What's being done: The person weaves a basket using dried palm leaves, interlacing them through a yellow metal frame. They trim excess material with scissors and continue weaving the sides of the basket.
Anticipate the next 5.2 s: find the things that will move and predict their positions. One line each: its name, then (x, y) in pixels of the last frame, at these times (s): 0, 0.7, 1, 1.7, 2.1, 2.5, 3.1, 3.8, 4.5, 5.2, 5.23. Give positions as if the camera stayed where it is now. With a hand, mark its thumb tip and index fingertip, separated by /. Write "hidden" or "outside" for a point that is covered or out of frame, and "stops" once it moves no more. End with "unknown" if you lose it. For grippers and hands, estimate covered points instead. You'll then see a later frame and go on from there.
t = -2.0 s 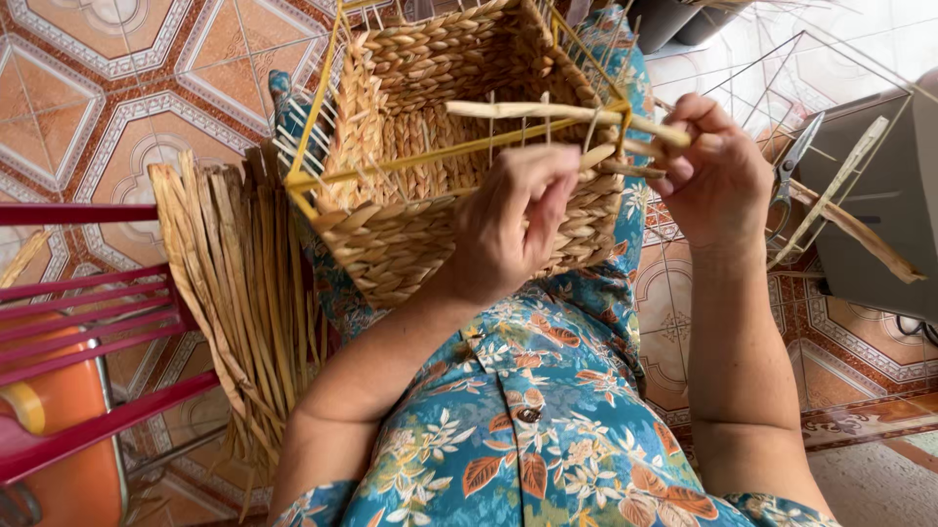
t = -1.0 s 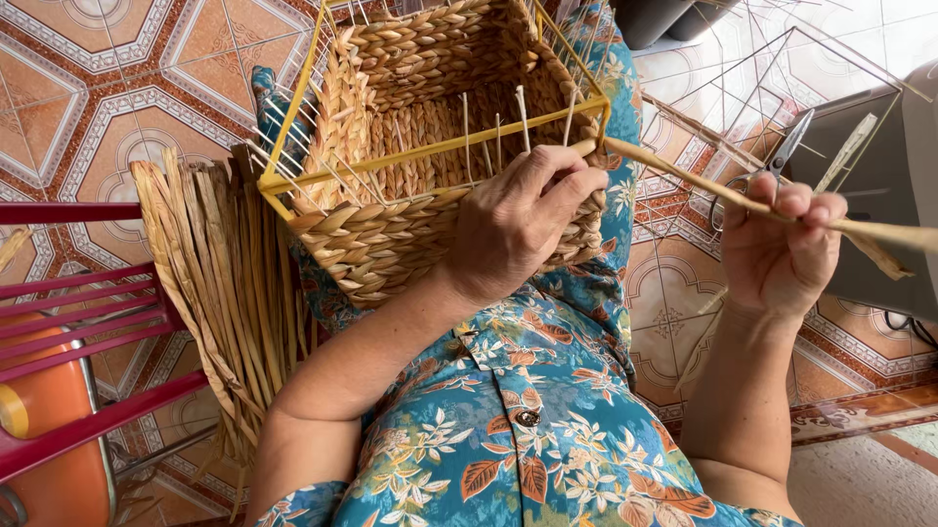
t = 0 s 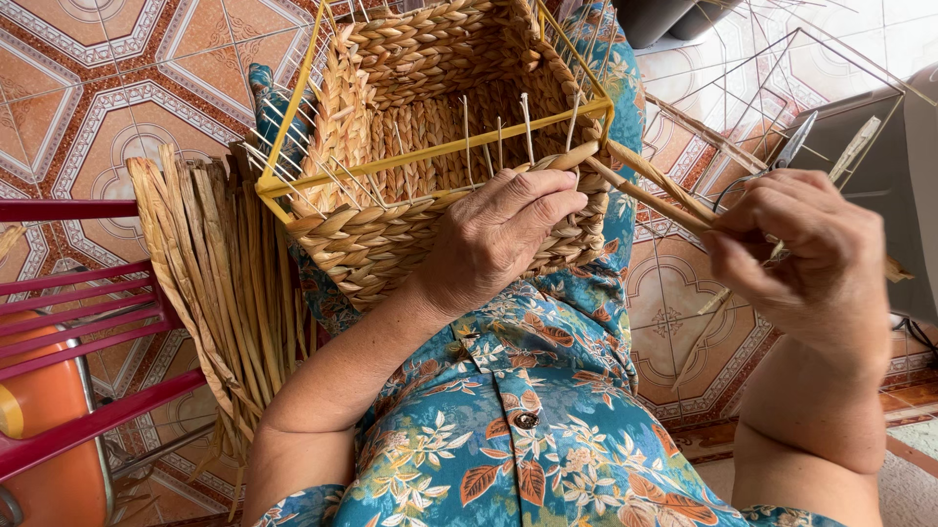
woven basket with yellow metal frame: (440, 149) (444, 149) (449, 147) (456, 148) (466, 147) (466, 145) (464, 153) (456, 154) (415, 148) (441, 146) (445, 144)
long golden dried leaf strand: (663, 180) (735, 150) (720, 100) (563, 198) (544, 236) (486, 372) (508, 362) (505, 183) (576, 312) (574, 303) (574, 303)
short brown dried leaf strand: (648, 198) (583, 194) hidden hidden hidden (585, 161) (471, 241) (529, 233) (628, 206) (622, 187) (619, 181)
left hand: (554, 215)/(578, 198) (579, 182)/(579, 149) (601, 161)/(586, 161) (533, 218)/(510, 207) (491, 272)/(499, 279) (479, 329)/(506, 332) (529, 209)/(522, 181) (524, 223)/(502, 189) (497, 222)/(524, 203) (472, 238)/(482, 218) (460, 242)/(470, 223)
right hand: (713, 222)/(722, 245) (903, 105)/(860, 144) (898, 6)/outside (622, 169)/(650, 133) (640, 152)/(647, 145) (658, 117)/(663, 113) (569, 256)/(580, 235) (515, 161)/(520, 153) (577, 218)/(605, 187) (645, 192)/(634, 184) (669, 186)/(659, 175)

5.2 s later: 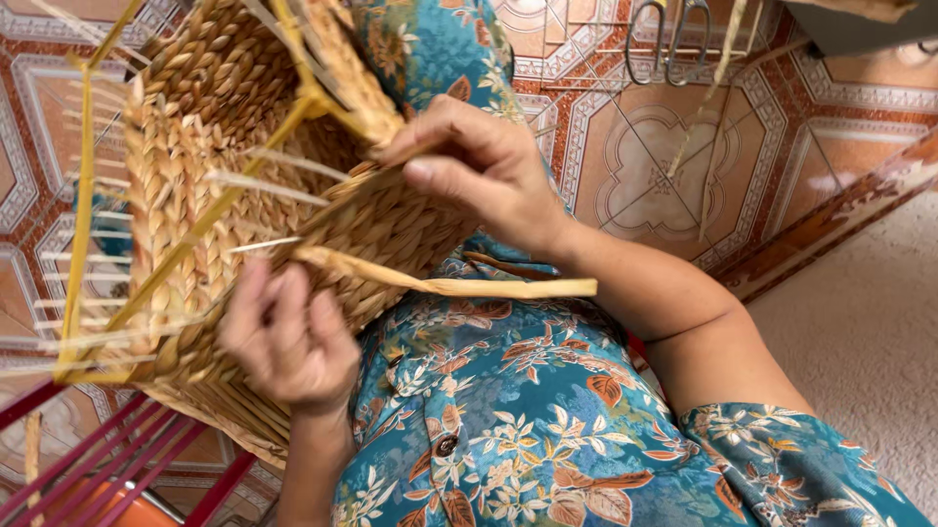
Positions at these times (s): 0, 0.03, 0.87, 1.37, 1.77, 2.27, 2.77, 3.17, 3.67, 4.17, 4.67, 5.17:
woven basket with yellow metal frame: (256, 198) (262, 191) hidden hidden hidden (286, 150) (252, 200) stops
tied bundle of dried stalks: hidden hidden (529, 195) (535, 199) (539, 208) (655, 195) (733, 120) (489, 96) (558, 50) outside outside (496, 65)
long golden dried leaf strand: (440, 285) (440, 285) (440, 285) (440, 285) (440, 285) (440, 285) (440, 285) (440, 285) (440, 285) (440, 285) (440, 285) (399, 246)
short brown dried leaf strand: (366, 190) (361, 184) hidden hidden hidden (346, 162) stops
long gray-brown dried stalk: hidden hidden hidden hidden hidden hidden hidden hidden (499, 264) (405, 171) (355, 283) (375, 323)
right hand: (430, 159)/(418, 155) (461, 133)/(446, 126) (553, 225)/(545, 210) (543, 238)/(532, 217) (549, 240)/(543, 229) (645, 216)/(637, 209) (773, 100)/(763, 97) (532, 115)/(537, 98) (601, 38)/(602, 27) outside outside (419, 267)/(404, 253)

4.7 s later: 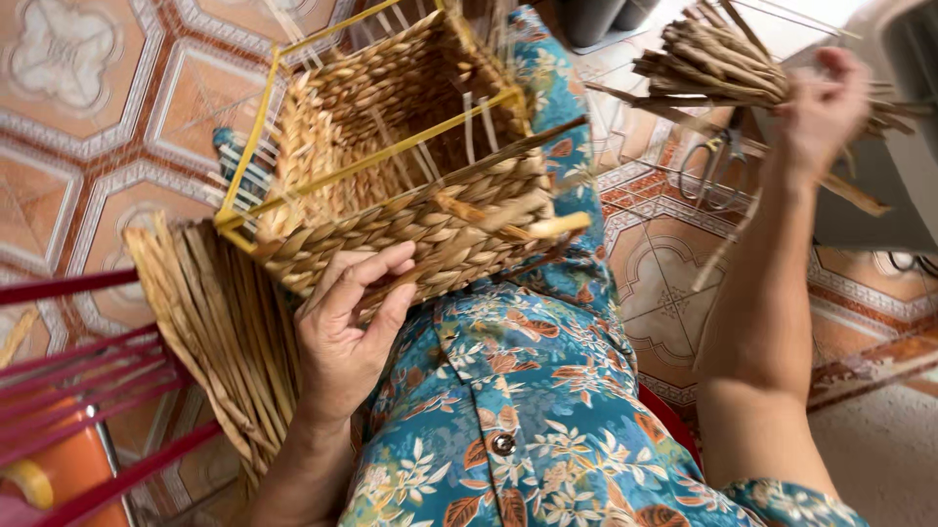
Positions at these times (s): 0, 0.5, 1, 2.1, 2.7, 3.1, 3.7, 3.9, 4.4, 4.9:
woven basket with yellow metal frame: (396, 168) (396, 168) (389, 184) (389, 177) (380, 177) (385, 172) (366, 180) (368, 179) (378, 173) (370, 177)
tied bundle of dried stalks: (762, 76) (713, 84) stops
long golden dried leaf strand: (513, 227) (489, 239) (501, 263) (499, 224) (588, 145) (487, 171) (522, 159) (508, 163) (676, 156) (548, 56)
short brown dried leaf strand: (520, 146) (520, 146) (467, 185) (525, 146) hidden hidden hidden hidden hidden hidden
long gray-brown dried stalk: (469, 249) (483, 282) (634, 196) (606, 169) (672, 196) (516, 199) (524, 194) (520, 184) (506, 169) (638, 211)
left hand: (409, 286)/(404, 252) (460, 267)/(450, 241) (442, 217)/(430, 209) (469, 199)/(457, 179) (462, 205)/(451, 182) (479, 169)/(472, 167) (434, 190)/(426, 161) (471, 181)/(458, 150) (500, 175)/(487, 169) (478, 199)/(474, 173)
right hand: (800, 66)/(825, 41) (547, 242)/(546, 222) (489, 189)/(476, 176) (526, 238)/(538, 218) (497, 164)/(497, 144) (523, 194)/(526, 173) (556, 193)/(570, 142) (527, 193)/(543, 152) (515, 193)/(518, 183) (511, 168)/(518, 129)

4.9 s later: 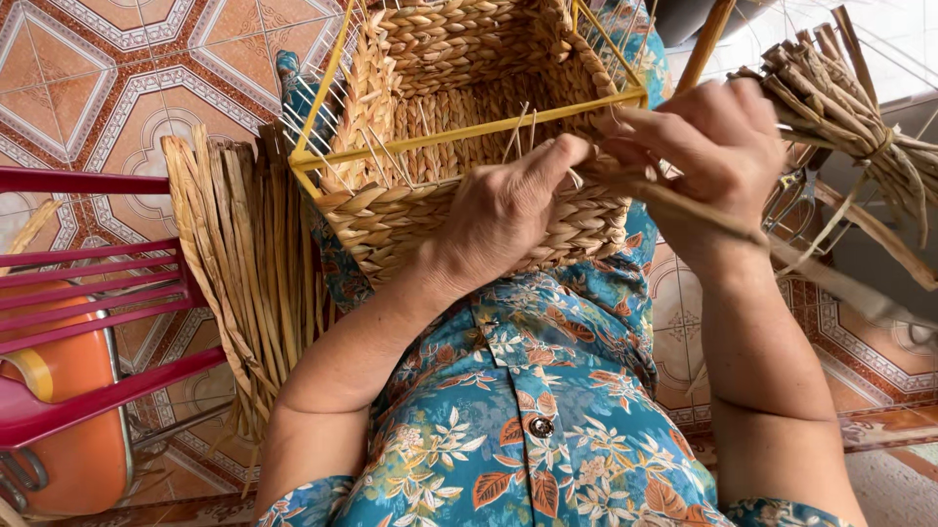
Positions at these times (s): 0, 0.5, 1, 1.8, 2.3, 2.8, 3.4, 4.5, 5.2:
long golden dried leaf strand: (703, 51) (812, 98) (650, 183) (733, 81) (587, 54) (564, 144) (710, 99) (692, 184) hidden
short brown dried leaf strand: hidden (631, 160) (661, 151) (661, 151) (661, 151) (661, 151) hidden (674, 189) (600, 127)
long gray-brown dried stalk: (747, 234) (660, 169) (764, 143) (675, 199) (654, 215) (667, 213) (744, 280) (475, 307) (654, 328)
left hand: (568, 183)/(580, 154) (598, 164)/(614, 142) (571, 177)/(572, 134) (610, 180)/(614, 153) (605, 160)/(601, 132) (616, 148)/(615, 124) (640, 185)/(661, 166) (583, 197)/(592, 177) (499, 45)/(522, 21)
right hand: (612, 159)/(636, 121) (639, 190)/(661, 154) (641, 199)/(657, 188) (679, 118)/(681, 109) (636, 135)/(628, 132) (663, 108)/(691, 95) (743, 119)/(724, 127) (737, 234)/(758, 249) (652, 149)/(652, 126)

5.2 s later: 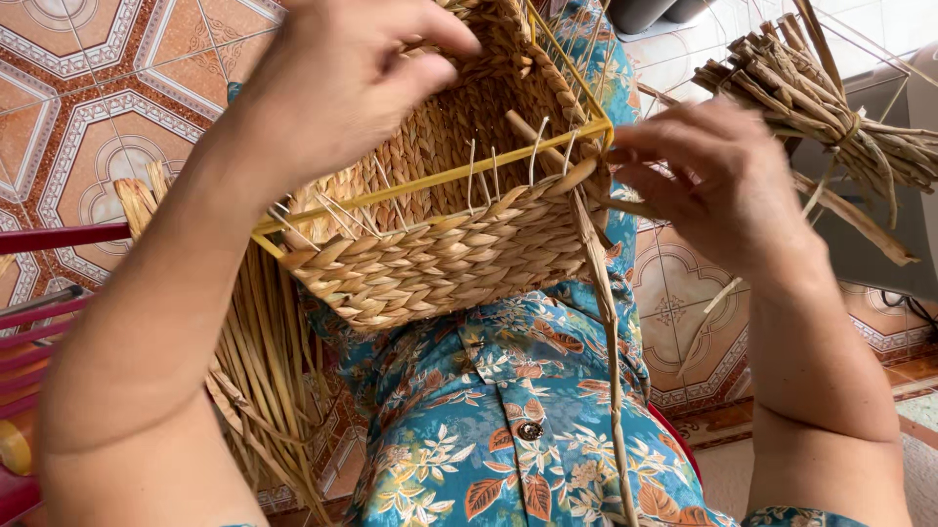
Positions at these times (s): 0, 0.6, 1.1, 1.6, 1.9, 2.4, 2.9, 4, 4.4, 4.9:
woven basket with yellow metal frame: (437, 173) (445, 168) (450, 165) (459, 161) (443, 147) (443, 147) (441, 147) (546, 120) stops
metal scissors: (771, 183) (771, 183) (771, 183) (771, 183) (766, 174) (787, 196) (640, 287) (730, 201) (742, 179) (748, 183)
short brown dried leaf strand: (564, 161) (547, 127) (599, 180) (604, 198) (607, 209) (607, 209) (607, 209) hidden hidden hidden
long gray-brown dried stalk: (610, 344) (610, 344) (610, 344) (610, 344) (610, 344) (610, 344) (567, 351) (662, 337) stops
left hand: (453, 75)/(475, 48) (523, 118)/(511, 105) (526, 192)/(521, 193) (516, 174)/(511, 177) (340, 46)/(348, 1) (574, 259)/(610, 233) (552, 212)/(565, 192) (526, 214)/(521, 206) (494, 183)/(487, 177) (564, 114)/(536, 67)
right hand: (622, 164)/(620, 141) (630, 186)/(611, 163) (626, 199)/(614, 172) (604, 262)/(617, 229) (768, 177)/(773, 172) (775, 221)/(808, 199) (608, 311)/(654, 259) (717, 229)/(751, 194) (730, 218)/(759, 179) (725, 218)/(753, 188)

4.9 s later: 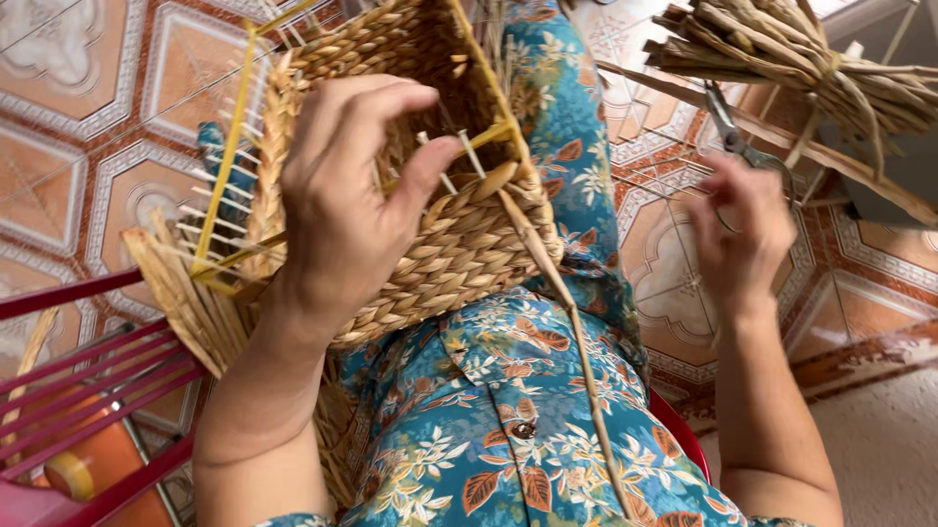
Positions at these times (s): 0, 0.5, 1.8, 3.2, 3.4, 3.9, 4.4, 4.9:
woven basket with yellow metal frame: (403, 176) (360, 182) (356, 187) (413, 144) (422, 145) (422, 146) stops
long gray-brown dried stalk: (582, 348) (686, 195) (569, 60) (401, 120) (407, 171) (383, 187) (404, 189) (395, 210)
left hand: (456, 140)/(420, 101) (528, 134)/(488, 169) (517, 126)/(501, 153) (432, 215)/(437, 201) (441, 221)/(439, 216) (446, 218)/(441, 212) (440, 213)/(451, 198) (443, 223)/(448, 205)
right hand: (692, 192)/(709, 158) (624, 172)/(592, 168) (527, 81)/(511, 73) (463, 129)/(444, 116) (472, 166)/(461, 176) (438, 206)/(449, 192) (464, 187)/(450, 185) (438, 216)/(444, 198)

